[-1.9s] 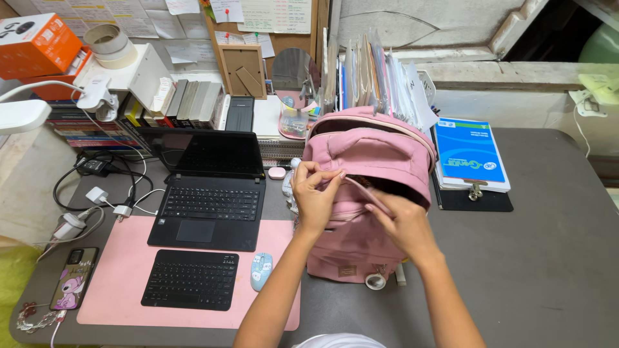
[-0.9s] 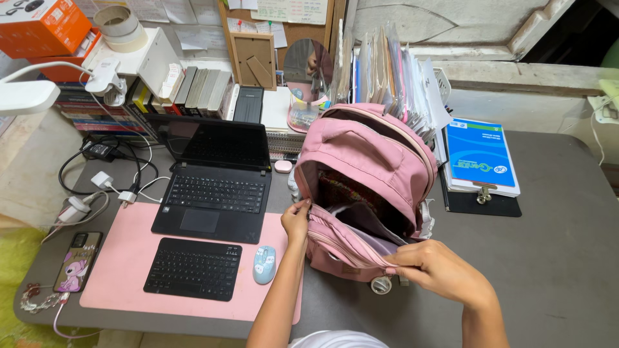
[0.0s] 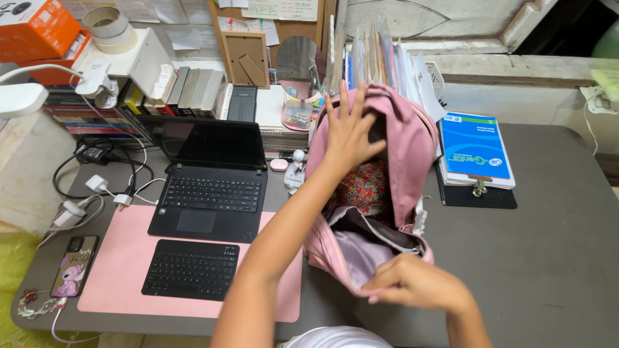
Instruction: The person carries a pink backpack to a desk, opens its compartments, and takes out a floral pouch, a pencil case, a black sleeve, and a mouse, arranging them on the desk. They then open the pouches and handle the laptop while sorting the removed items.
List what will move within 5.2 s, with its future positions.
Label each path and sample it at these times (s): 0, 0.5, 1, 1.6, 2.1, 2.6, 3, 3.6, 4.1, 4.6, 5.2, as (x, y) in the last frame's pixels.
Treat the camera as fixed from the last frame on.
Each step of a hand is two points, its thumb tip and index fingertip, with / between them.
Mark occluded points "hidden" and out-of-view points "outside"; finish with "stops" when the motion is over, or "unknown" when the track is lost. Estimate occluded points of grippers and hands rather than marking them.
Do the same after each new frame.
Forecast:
pink backpack: (372, 189) (368, 191) (362, 207) (368, 207) (364, 204) (368, 206) (370, 164) (361, 204) (359, 205) (356, 202) (359, 187)
floral pouch: (364, 189) (364, 189) (364, 189) (351, 197) (352, 220) (359, 221) (438, 191) (480, 247) (458, 259) (461, 272) (461, 272)
left hand: (382, 142)/(376, 110) (367, 206)/(361, 163) (349, 278)/(352, 268) (341, 238)/(349, 232) (371, 165)/(364, 139) (408, 166)/(387, 140) (392, 145)/(379, 144) (392, 142)/(369, 131) (386, 143)/(359, 152) (375, 159)/(357, 144) (289, 225)/(304, 208)
right hand: (376, 299)/(361, 292) (371, 308)/(359, 291) (376, 169)/(379, 139) (373, 184)/(371, 167) (368, 238)/(363, 225) (363, 228)/(350, 208) (434, 226)/(441, 201) (508, 277)/(509, 271) (461, 286)/(482, 293) (430, 259)/(446, 247) (398, 244)/(404, 236)

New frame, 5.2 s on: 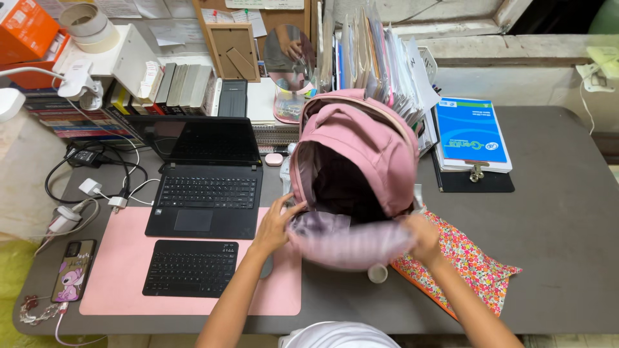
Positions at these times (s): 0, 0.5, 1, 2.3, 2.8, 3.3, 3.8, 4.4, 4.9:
left hand: (288, 221)/(302, 204) (308, 161)/(304, 165) (313, 169)/(310, 159) (415, 197)/(413, 194) (366, 161)/(362, 160) (377, 178)/(378, 165) (326, 175)/(323, 173) (299, 196)/(302, 199) (303, 222)/(306, 215)
right hand: (398, 234)/(403, 226) (404, 133)/(409, 136) (404, 147)/(410, 147) (410, 204)/(417, 201) (409, 206)/(414, 206) (386, 184)/(387, 179) (413, 185)/(416, 184) (371, 208)/(366, 199) (383, 194)/(376, 185)

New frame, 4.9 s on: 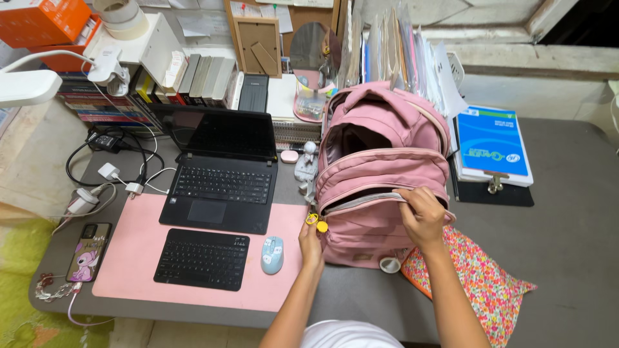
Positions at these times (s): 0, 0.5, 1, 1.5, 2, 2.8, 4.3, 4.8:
left hand: (315, 220)/(318, 213) (350, 177)/(342, 161) (350, 152)/(347, 140) (324, 203)/(318, 205) (322, 211)/(312, 217) (362, 188)/(354, 174) (392, 214)/(385, 216) (396, 206)/(392, 202)
right hand: (403, 199)/(397, 189) (395, 208)/(393, 200) (411, 217)/(410, 210) (377, 189)/(378, 178) (372, 182)/(375, 179) (379, 179)/(379, 169) (411, 215)/(415, 194) (414, 211)/(409, 217)

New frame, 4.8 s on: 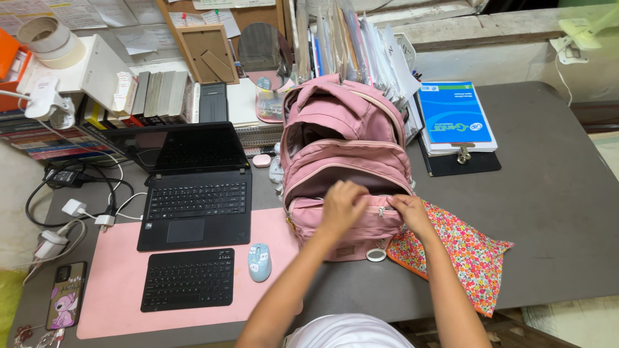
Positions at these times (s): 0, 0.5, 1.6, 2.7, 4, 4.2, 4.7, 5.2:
left hand: (367, 197)/(364, 194) (377, 213)/(370, 205) (302, 220)/(297, 218) (320, 212)/(304, 207) (371, 226)/(374, 219) (372, 221)/(372, 219) (374, 224)/(370, 226) (371, 228)/(368, 226)
right hand: (389, 199)/(386, 206) (390, 197)/(390, 204) (388, 194)/(390, 193) (402, 214)/(393, 189) (380, 233)/(385, 229) (380, 232)/(387, 229) (373, 238)/(377, 235) (378, 220)/(387, 217)

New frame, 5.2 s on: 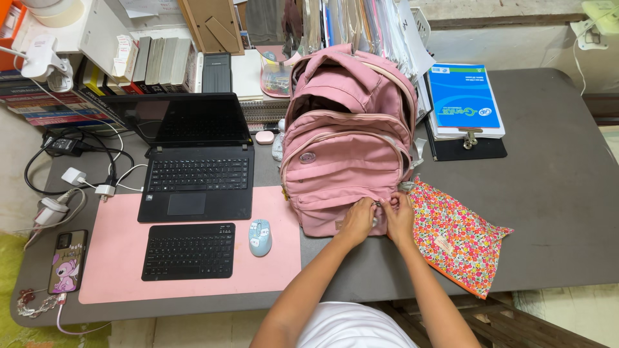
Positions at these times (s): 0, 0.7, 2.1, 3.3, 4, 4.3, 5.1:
floral pouch: (455, 237) (455, 237) (448, 230) (454, 235) (460, 236) (465, 253) (301, 250)
left hand: (374, 207)/(371, 206) (321, 216)/(321, 216) (314, 193)/(278, 172) (313, 205)/(291, 187) (337, 226)/(335, 217) (355, 246)/(345, 218) (255, 224)/(254, 219)
right hand: (381, 200)/(390, 197) (363, 210)/(371, 202) (383, 233)/(403, 210) (403, 244)/(414, 229) (438, 244)/(437, 240) (445, 242)/(442, 235) (367, 215)/(367, 212)

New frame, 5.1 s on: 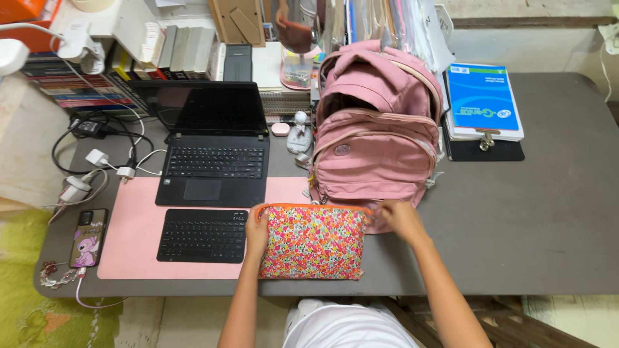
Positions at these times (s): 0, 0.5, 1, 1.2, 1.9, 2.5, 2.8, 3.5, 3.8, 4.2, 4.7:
pink backpack: (375, 133) (378, 136) (410, 139) (463, 140) (505, 171) (524, 156) (514, 162) (511, 171) (503, 174) stops
floral pouch: (311, 242) (322, 238) (322, 238) (322, 238) (322, 238) (322, 238) (322, 238) (322, 238) (319, 241) (329, 235) (365, 239)
left hand: (268, 212)/(267, 208) (341, 154)/(315, 127) (350, 164)/(350, 145) (383, 166)/(381, 141) (470, 148)/(453, 135) (388, 156)/(377, 142) (398, 175)/(393, 172) (413, 228)/(414, 217) (308, 203)/(300, 197) (284, 222)/(281, 220) (324, 228)/(315, 226)
right hand: (380, 211)/(380, 207) (413, 157)/(459, 122) (459, 170)/(454, 161) (502, 174)/(510, 160) (529, 153)/(558, 148) (434, 178)/(460, 156) (473, 171)/(486, 151) (441, 185)/(465, 167) (412, 200)/(421, 197) (364, 220)/(365, 219) (401, 217)/(402, 219)

